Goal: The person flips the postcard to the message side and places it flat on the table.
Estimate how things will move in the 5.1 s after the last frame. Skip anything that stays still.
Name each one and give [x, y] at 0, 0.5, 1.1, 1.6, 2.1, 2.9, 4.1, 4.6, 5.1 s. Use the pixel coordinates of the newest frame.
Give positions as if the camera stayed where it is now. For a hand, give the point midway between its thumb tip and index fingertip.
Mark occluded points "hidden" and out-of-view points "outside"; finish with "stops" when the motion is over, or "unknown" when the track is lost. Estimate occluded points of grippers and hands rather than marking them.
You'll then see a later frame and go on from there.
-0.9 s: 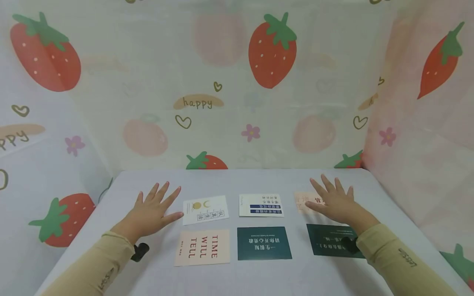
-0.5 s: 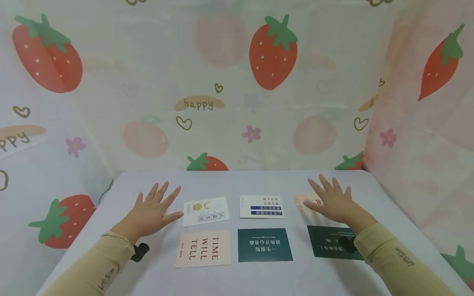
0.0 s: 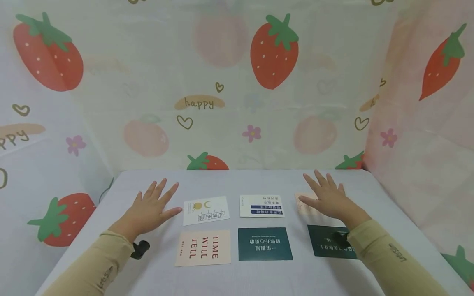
right hand: [295, 184] [286, 183] [272, 185] [261, 179] [248, 178] [237, 188] [227, 198] stops

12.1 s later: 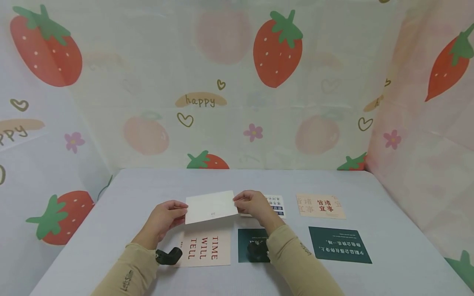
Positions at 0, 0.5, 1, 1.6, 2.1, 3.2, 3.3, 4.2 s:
right hand: [231, 198] [231, 199] [232, 198] [231, 198] [230, 202] [226, 206] stops

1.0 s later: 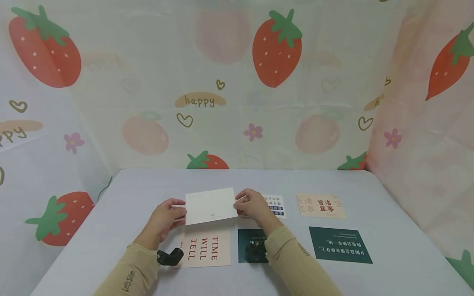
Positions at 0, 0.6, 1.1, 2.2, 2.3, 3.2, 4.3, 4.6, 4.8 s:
right hand: [232, 198] [231, 199] [230, 202] [226, 207] [226, 207] [226, 207] [226, 208] [227, 206] [228, 204]

